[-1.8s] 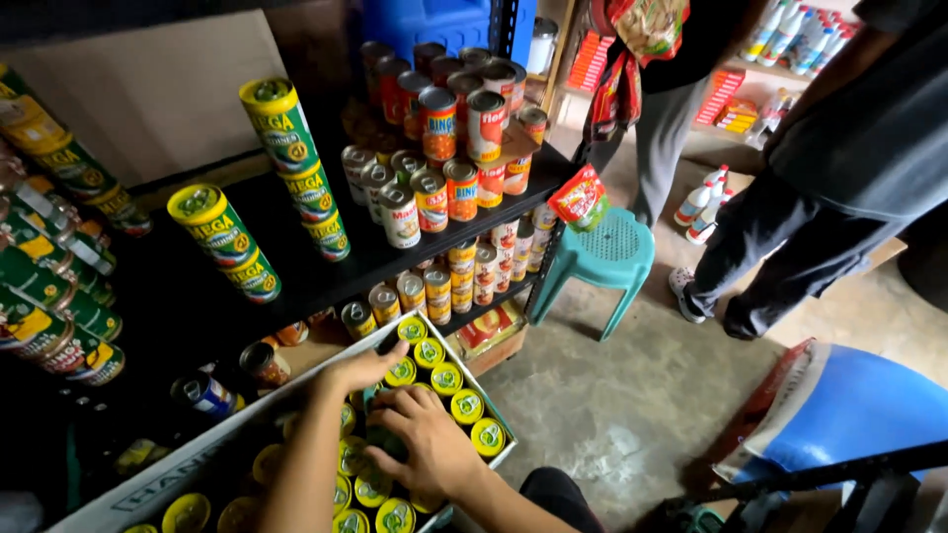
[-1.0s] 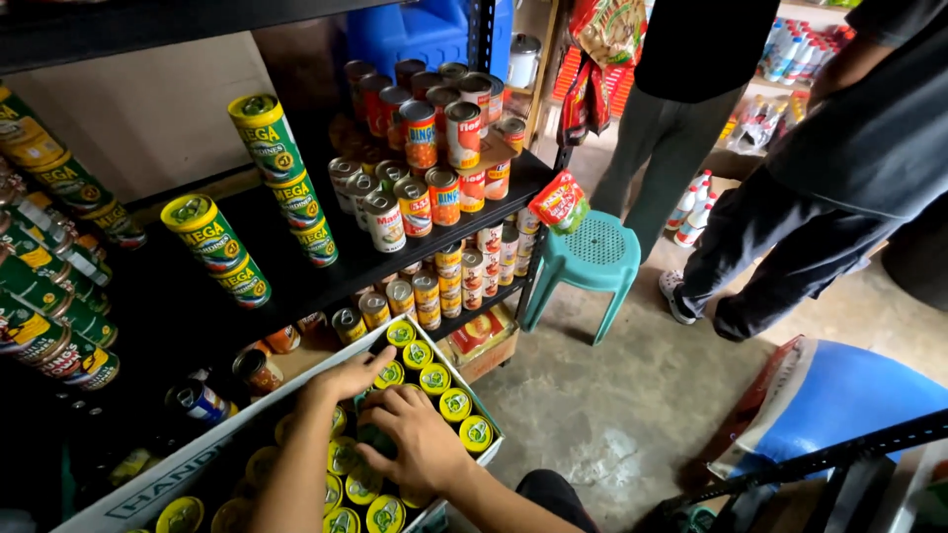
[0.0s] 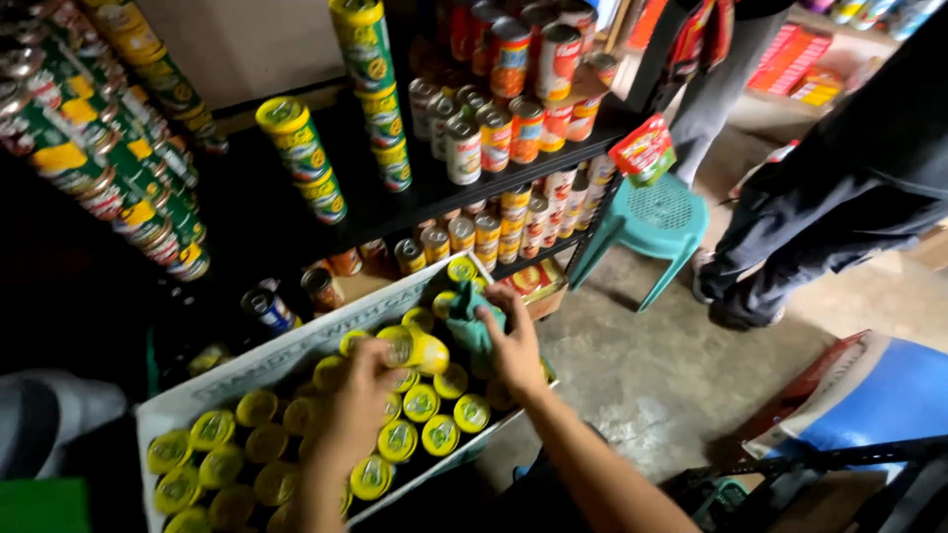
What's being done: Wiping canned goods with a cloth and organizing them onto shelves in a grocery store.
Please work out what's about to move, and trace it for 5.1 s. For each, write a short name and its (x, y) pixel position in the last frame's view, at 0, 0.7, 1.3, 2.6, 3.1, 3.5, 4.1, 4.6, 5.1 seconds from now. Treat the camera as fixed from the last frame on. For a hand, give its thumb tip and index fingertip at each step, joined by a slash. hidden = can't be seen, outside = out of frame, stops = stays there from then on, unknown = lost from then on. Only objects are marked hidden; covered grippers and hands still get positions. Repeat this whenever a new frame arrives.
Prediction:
teal cleaning cloth: (472, 326) (442, 348) (420, 357) (456, 338) (451, 356) (450, 331) (440, 335) (451, 331) (445, 340)
green and yellow sardine can: (413, 349) (419, 319) (417, 322) (432, 323) (440, 314) (439, 312) (451, 316) stops
left hand: (399, 378)/(394, 356) (397, 301)/(409, 295) (406, 302)/(416, 300) (422, 306)/(448, 300) (435, 295)/(448, 282) (414, 288)/(439, 292) (417, 298)/(445, 304) (442, 299)/(443, 286) (421, 293)/(450, 302)
right hand: (474, 317)/(479, 296) (440, 359)/(436, 335) (412, 382)/(416, 364) (445, 338)/(452, 327) (439, 366)/(439, 344) (449, 341)/(452, 322) (445, 369)/(446, 354) (448, 358)/(448, 343) (443, 363)/(446, 345)

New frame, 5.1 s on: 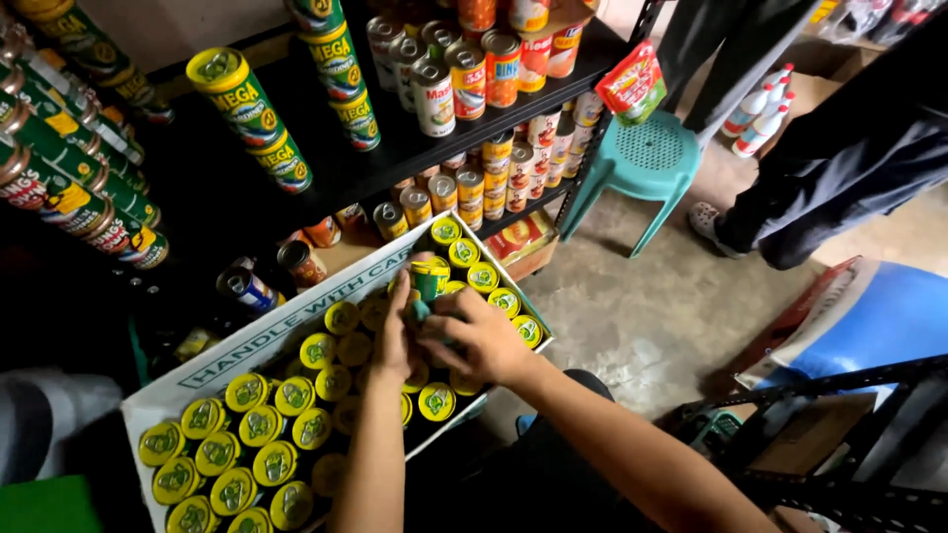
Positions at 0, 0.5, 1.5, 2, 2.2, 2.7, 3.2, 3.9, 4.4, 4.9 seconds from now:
teal cleaning cloth: (425, 317) (445, 312) (457, 306) (468, 301) (450, 308) (450, 324) (443, 334) (472, 310) (471, 310) (465, 304)
green and yellow sardine can: (428, 284) (436, 280) (439, 289) (441, 303) (436, 285) (421, 287) (408, 275) (426, 275) (415, 278) (430, 284)
left hand: (397, 267)/(430, 273) (416, 278)/(434, 273) (435, 280)/(441, 268) (426, 289)/(438, 282) (437, 280)/(440, 266) (400, 272)/(424, 263) (392, 272)/(429, 269) (438, 285)/(433, 292) (431, 288)/(416, 276) (430, 288)/(434, 260)
right hand: (425, 340)/(427, 321) (432, 323)/(433, 304) (454, 299)/(459, 285) (454, 301)/(462, 286) (436, 319)/(443, 293) (441, 303)/(447, 274) (431, 337)/(424, 315) (460, 300)/(464, 280) (465, 294)/(471, 279) (457, 298)/(460, 282)

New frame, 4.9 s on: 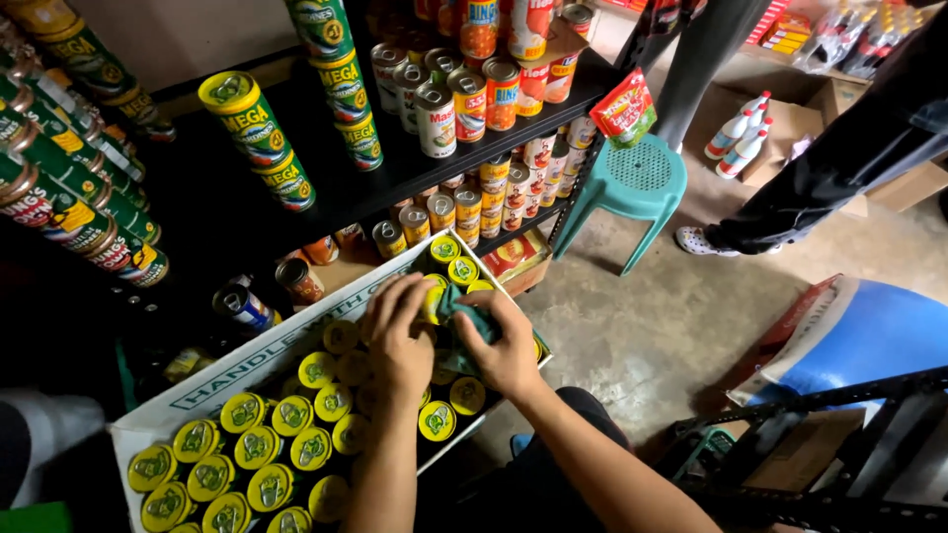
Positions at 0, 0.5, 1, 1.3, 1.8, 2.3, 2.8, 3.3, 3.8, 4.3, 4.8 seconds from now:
green and yellow sardine can: (431, 303) (427, 307) (433, 308) (427, 298) (368, 293) (288, 253) (195, 104) (186, 48) (197, 51) (212, 55) (218, 56)
stack of two green sardine cans: (258, 142) (258, 142) (258, 142) (258, 142) (258, 142) (258, 142) (258, 142) (258, 142) (258, 142) (263, 168) (266, 164)
left hand: (430, 307)/(436, 280) (422, 318)/(441, 284) (421, 325)/(441, 282) (423, 314)/(435, 281) (404, 290)/(352, 272) (331, 264)/(284, 222) (217, 137)/(143, 60) (192, 73)/(143, 22) (216, 81)/(154, 19) (291, 203)/(235, 157) (298, 220)/(252, 179)
right hand: (457, 317)/(460, 301) (447, 326)/(446, 312) (450, 319)/(449, 306) (451, 318)/(448, 307) (451, 317)/(446, 309) (452, 316)/(447, 313) (453, 324)/(448, 316) (458, 326)/(455, 317) (459, 325)/(454, 318) (458, 326)/(452, 319) (435, 283)/(438, 242)

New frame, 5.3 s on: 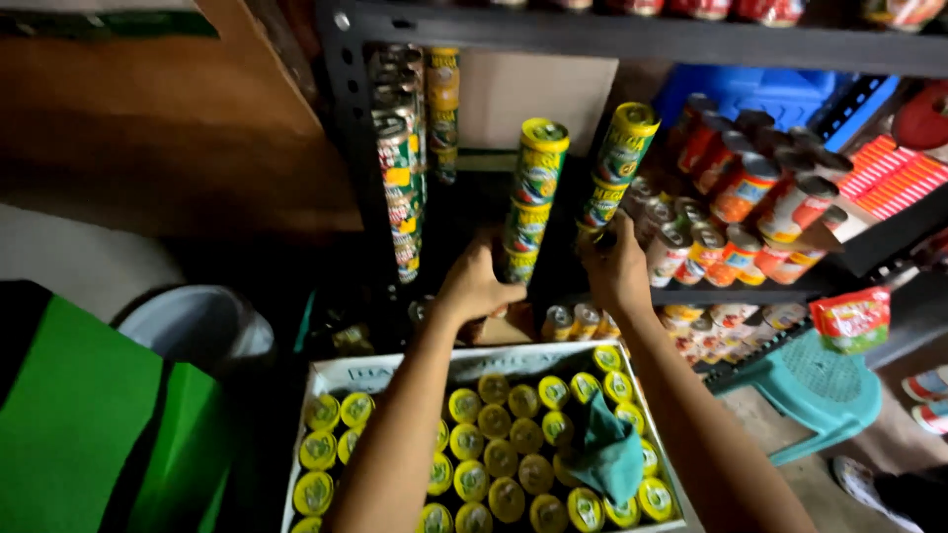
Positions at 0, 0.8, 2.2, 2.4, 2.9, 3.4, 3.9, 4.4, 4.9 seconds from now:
green and yellow sardine can: (539, 160) (550, 175) (532, 163) (536, 149) (495, 130) (458, 113) (453, 114) (461, 146) (461, 146)
stack of two green sardine cans: (523, 241) (530, 253) (517, 243) (517, 226) (485, 202) (455, 188) (453, 193) stops
stack of three green sardine cans: (612, 175) (481, 148) (449, 141) (449, 141) (449, 141) hidden hidden hidden hidden
left hand: (530, 296)/(506, 245) (538, 299)/(513, 251) (523, 282)/(498, 234) (515, 275)/(486, 228) (497, 266)/(486, 225) (486, 281)/(492, 255) (486, 272)/(497, 256) (512, 258)/(501, 259) (535, 377)/(532, 360)
right hand: (577, 241)/(607, 214) (468, 219)/(475, 199) (498, 214)/(494, 202) (531, 256)/(519, 238) (478, 243)/(489, 219) (454, 224)/(471, 207) (446, 233)/(466, 208) (558, 413)/(569, 383) (605, 472)/(626, 417)

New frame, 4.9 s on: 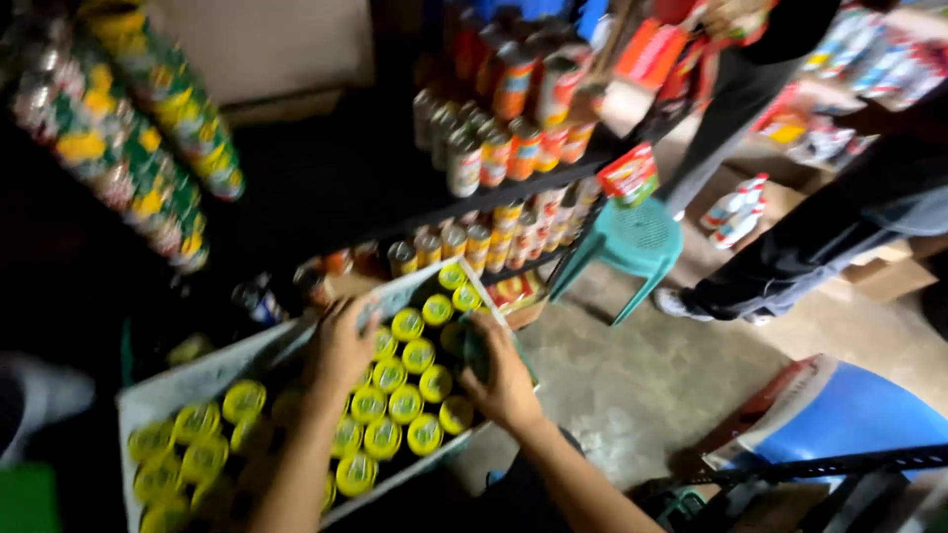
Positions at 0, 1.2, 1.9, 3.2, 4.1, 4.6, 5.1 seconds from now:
teal cleaning cloth: (476, 349) (470, 349) (468, 345) (474, 332) (439, 319) (426, 337) (410, 358)
green and yellow sardine can: hidden (454, 276) (441, 279) (428, 335) (426, 340) (413, 347) (425, 318)
left hand: (381, 312)/(374, 297) (478, 267)/(450, 271) (450, 271)/(427, 282) (365, 299)/(436, 308) (426, 315)/(448, 315) (411, 305)/(440, 321) (406, 300)/(438, 309)
right hand: (466, 372)/(470, 317) (464, 362)/(472, 337) (466, 359)/(474, 336) (482, 357)/(487, 328) (431, 337)/(451, 331) (424, 349)/(443, 351) (410, 381)/(431, 374)

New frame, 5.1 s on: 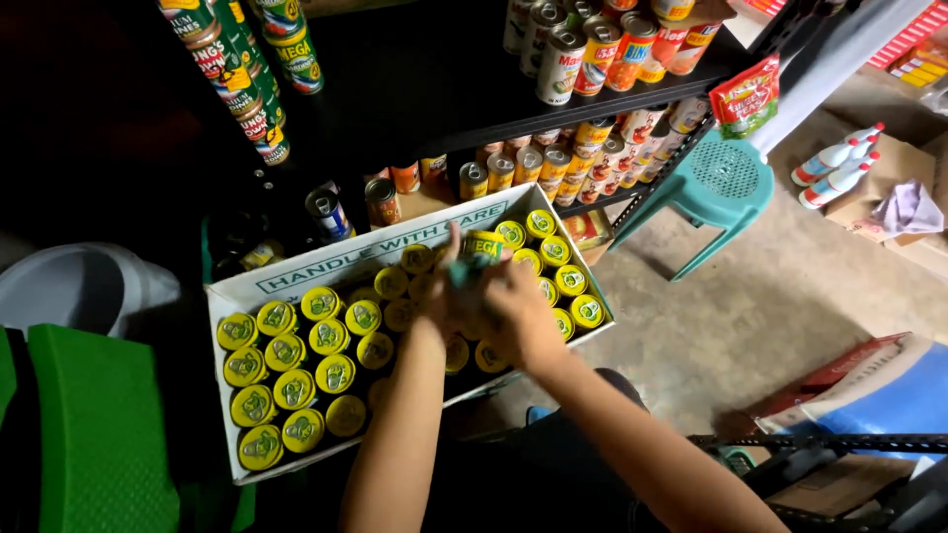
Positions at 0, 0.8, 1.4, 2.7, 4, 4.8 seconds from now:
teal cleaning cloth: (468, 284) (508, 260) (481, 282) (495, 262) (532, 269) (530, 273)
left hand: (464, 231)/(494, 244) (477, 238)/(503, 252) (480, 231)/(504, 250) (447, 245)/(477, 255) (494, 253)/(474, 271) (486, 260)/(489, 263)
right hand: (469, 304)/(491, 298) (511, 253)/(529, 256) (475, 298)/(488, 291) (494, 263)/(506, 249) (517, 273)/(527, 256) (517, 276)/(524, 256)

